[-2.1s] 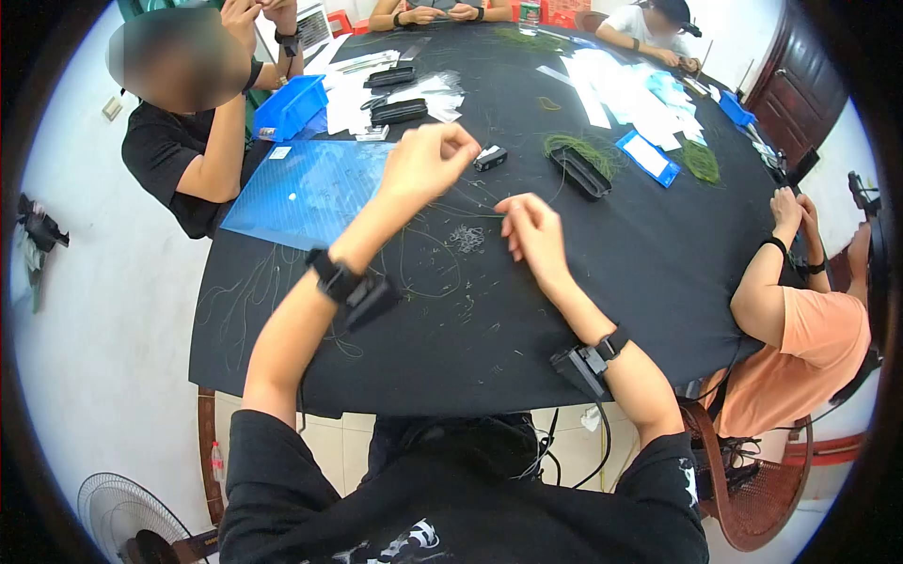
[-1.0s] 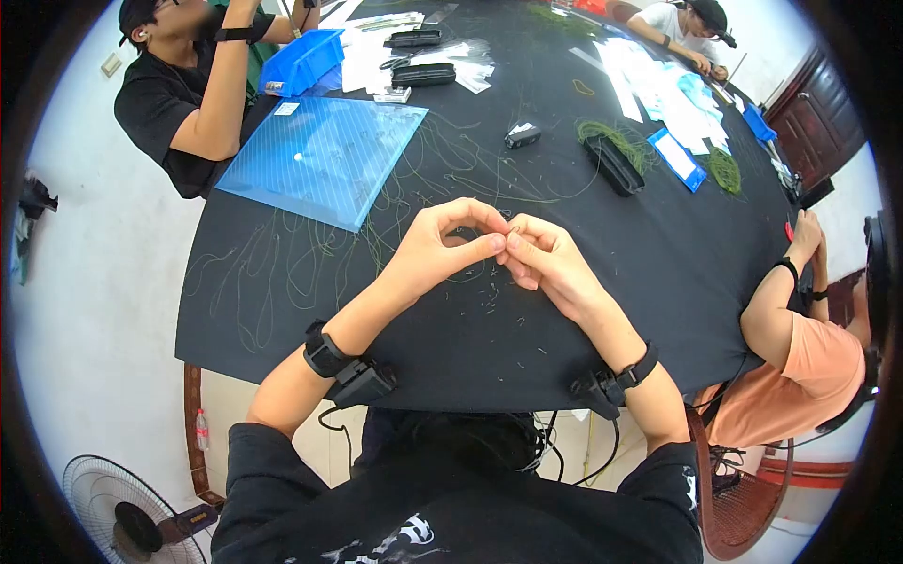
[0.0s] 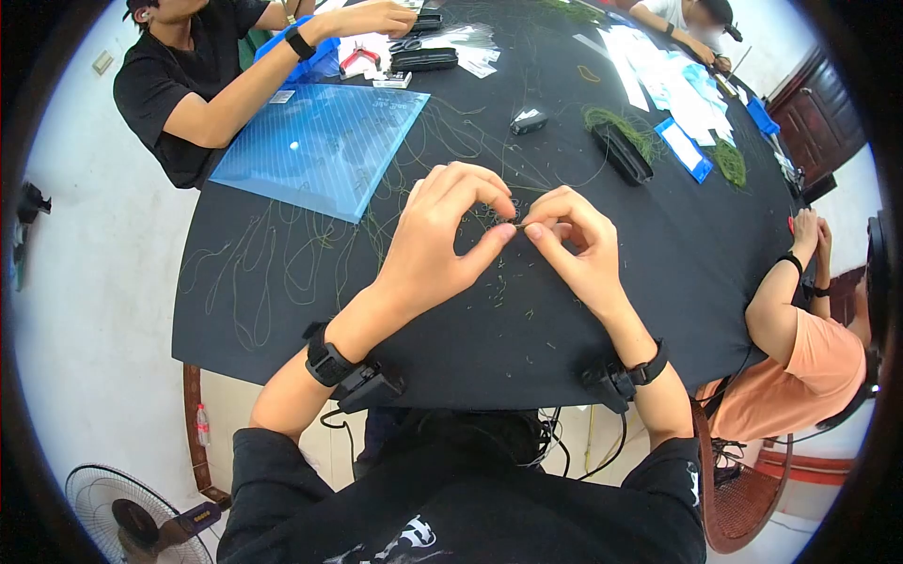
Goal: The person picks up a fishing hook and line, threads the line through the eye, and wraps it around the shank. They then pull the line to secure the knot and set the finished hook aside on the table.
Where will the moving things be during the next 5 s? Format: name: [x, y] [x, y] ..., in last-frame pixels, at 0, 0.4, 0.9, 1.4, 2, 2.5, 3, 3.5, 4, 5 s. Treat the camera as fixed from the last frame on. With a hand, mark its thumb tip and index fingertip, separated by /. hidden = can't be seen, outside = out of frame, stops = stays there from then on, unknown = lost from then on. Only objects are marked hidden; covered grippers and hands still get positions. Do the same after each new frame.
thin green fishing line: [519, 226] [525, 228] [524, 235] [561, 221] [573, 261] [573, 244] [570, 252] [571, 253] [573, 285] [573, 292]
small metal fishing hook: hidden hidden hidden hidden hidden hidden hidden [493, 228] [517, 232] [522, 244]
left hand: [506, 232]/[500, 217] [507, 234]/[503, 224] [508, 238]/[505, 227] [523, 276]/[523, 266] [462, 241]/[489, 232] [474, 227]/[483, 220] [466, 215]/[472, 208] [478, 236]/[490, 225] [518, 234]/[514, 236] [527, 245]/[522, 208]
right hand: [528, 228]/[529, 222] [534, 231]/[534, 220] [529, 239]/[532, 230] [589, 187]/[594, 176] [619, 159]/[622, 156] [595, 170]/[596, 164] [564, 191]/[562, 184] [560, 195]/[555, 187] [534, 239]/[527, 226] [527, 250]/[526, 238]

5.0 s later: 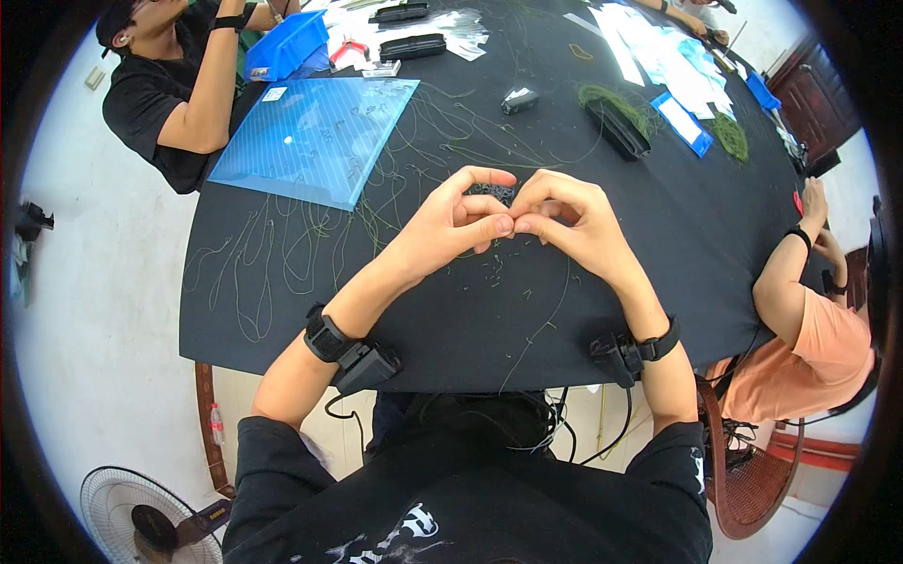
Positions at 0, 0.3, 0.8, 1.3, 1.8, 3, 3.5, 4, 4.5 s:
thin green fishing line: [567, 268] [566, 271] [531, 275] [504, 282] [498, 284] [501, 285] [500, 283] [508, 297] [459, 305]
small metal fishing hook: [512, 221] [512, 219] [516, 201] [510, 207] [507, 204] [511, 209] [514, 208] [508, 205] [500, 193]
left hand: [515, 222]/[512, 185] [511, 214]/[522, 199] [511, 232]/[510, 195] [503, 220]/[499, 198] [497, 208]/[489, 203] [502, 214]/[500, 206] [502, 211]/[500, 204] [494, 204]/[493, 196] [485, 194]/[484, 187]
right hand: [517, 226]/[516, 215] [520, 221]/[521, 214] [521, 202]/[520, 200] [515, 206]/[512, 204] [517, 207]/[513, 197] [523, 212]/[528, 203] [523, 214]/[531, 206] [495, 228]/[458, 230] [482, 267]/[451, 249]

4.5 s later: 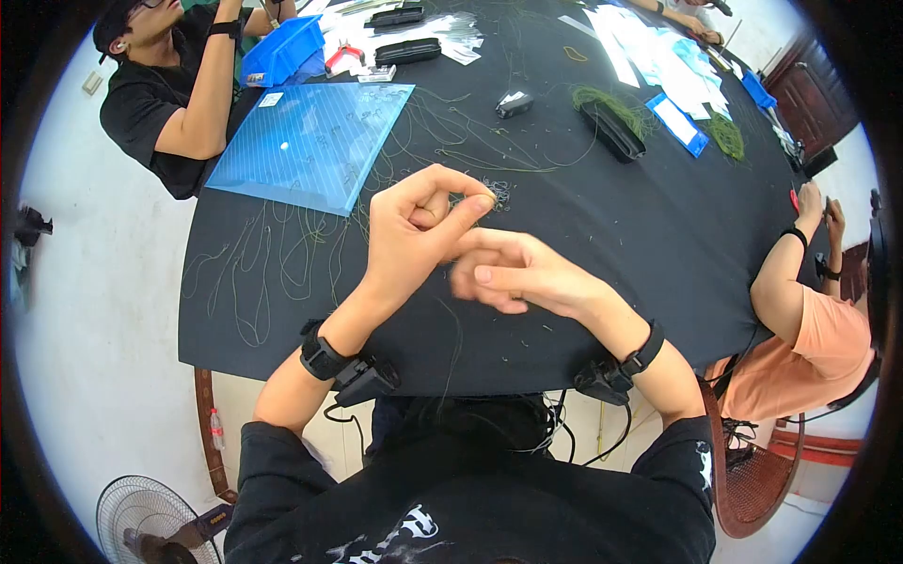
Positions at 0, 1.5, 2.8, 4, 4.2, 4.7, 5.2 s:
thin green fishing line: [454, 310] [533, 213] [528, 166] [516, 217] stops
small metal fishing hook: [494, 199] [481, 189] [468, 178] [512, 233] stops
left hand: [478, 200]/[477, 192] [468, 194]/[465, 188] [454, 179]/[452, 179] [494, 237]/[487, 238] stops
right hand: [476, 273]/[446, 255] [576, 160]/[547, 135] [619, 145]/[614, 128] [525, 218]/[538, 217] stops

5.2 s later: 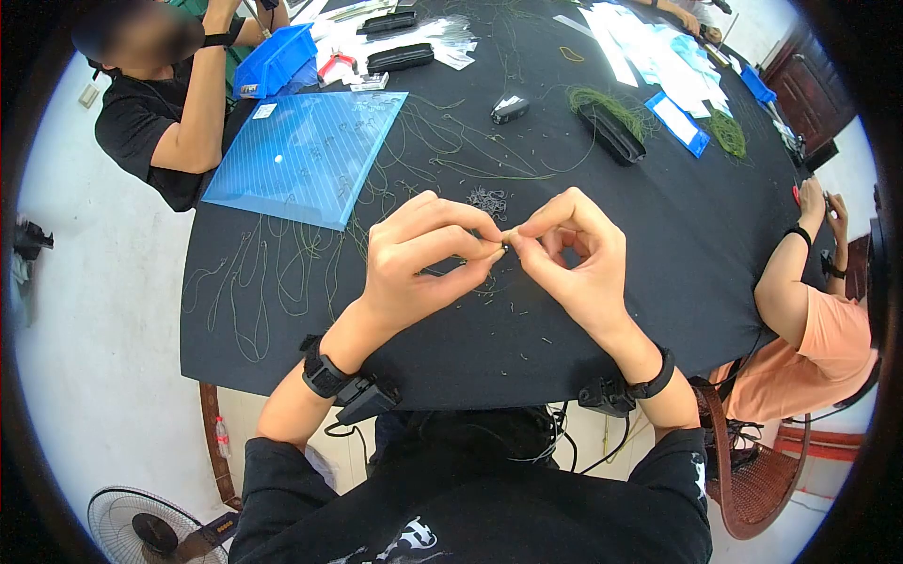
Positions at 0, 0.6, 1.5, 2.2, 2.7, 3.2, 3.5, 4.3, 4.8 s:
thin green fishing line: [508, 238] [477, 245] [513, 242] [503, 249] [481, 258] [511, 248] [499, 249] [512, 256] [488, 252]
small metal fishing hook: [505, 247] [478, 218] [510, 265] [502, 249] [488, 235] [510, 263] [496, 243] [511, 258] [490, 235]
left hand: [487, 250]/[480, 255] [466, 224]/[456, 227] [491, 269]/[484, 269] [482, 249]/[481, 250] [473, 240]/[466, 240] [487, 260]/[489, 261] [481, 243]/[474, 244] [494, 253]/[486, 255] [474, 229]/[467, 235]
right hand: [517, 239]/[529, 236] [488, 271]/[490, 259] [521, 217]/[521, 211] [514, 246]/[516, 238] [485, 271]/[493, 265] [520, 229]/[521, 221] [487, 257]/[493, 255] [500, 239]/[501, 236] [499, 260]/[500, 254]

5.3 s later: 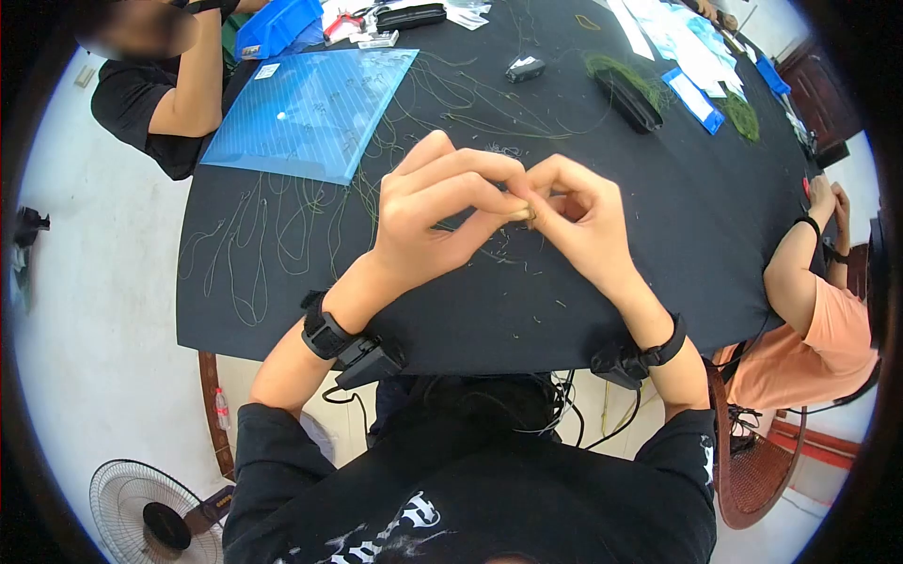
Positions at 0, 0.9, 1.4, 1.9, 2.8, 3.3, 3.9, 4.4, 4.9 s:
thin green fishing line: [531, 217] [535, 210] [502, 206] [530, 207] [486, 209] [481, 176] [516, 218] [509, 172] [516, 189]
small metal fishing hook: [531, 214] [534, 222] [508, 177] [527, 209] [495, 165] [423, 116] [521, 264] [507, 172] [515, 190]
left hand: [511, 205]/[508, 206] [513, 216]/[506, 216] [485, 179]/[487, 178] [506, 204]/[503, 206] [486, 160]/[488, 162] [406, 110]/[420, 118] [508, 256]/[510, 249] [493, 179]/[496, 167] [505, 192]/[503, 183]
right hand: [517, 196]/[516, 194] [536, 180]/[533, 178] [506, 222]/[509, 224] [535, 192]/[532, 186] [489, 226]/[496, 224] [535, 175]/[518, 176] [541, 174]/[523, 173] [520, 203]/[523, 177] [525, 201]/[529, 183]

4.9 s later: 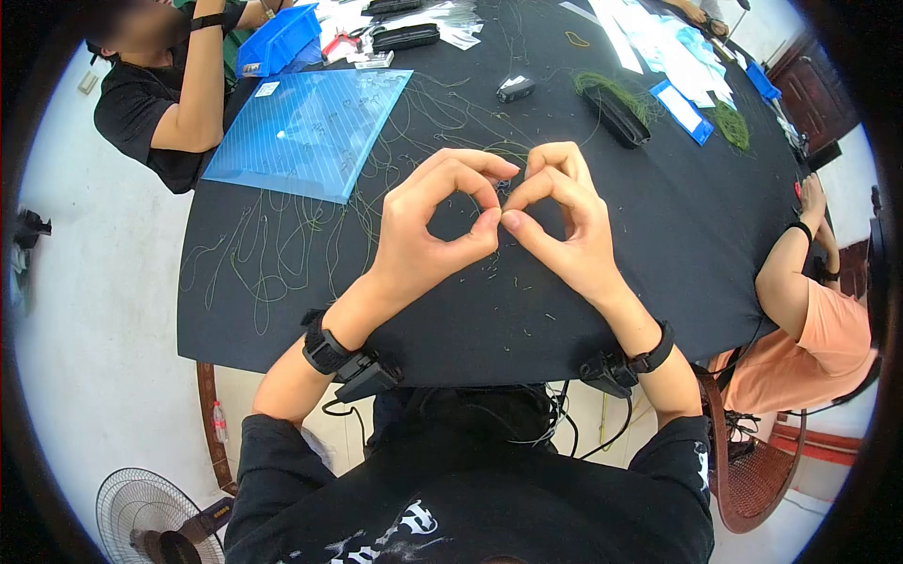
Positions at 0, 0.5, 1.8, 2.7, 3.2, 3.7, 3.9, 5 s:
thin green fishing line: [501, 209] [496, 195] [509, 99] [514, 219] [514, 270] [509, 279] [512, 282] [486, 254]
small metal fishing hook: [499, 210] [493, 197] [349, 112] [500, 210] [512, 260] [509, 268] [513, 270] [491, 240]
left hand: [491, 212]/[488, 204] [478, 201]/[483, 191] [333, 105]/[347, 101] [487, 205]/[496, 194] [504, 247]/[510, 168] [506, 257]/[518, 189] [510, 260]/[521, 203] [486, 228]/[483, 231]
right hand: [510, 220]/[513, 202] [514, 204]/[507, 195] [670, 117]/[669, 110] [540, 203]/[538, 192] [522, 258]/[517, 245] [507, 270]/[513, 248] [508, 272]/[515, 246] [502, 240]/[517, 225]

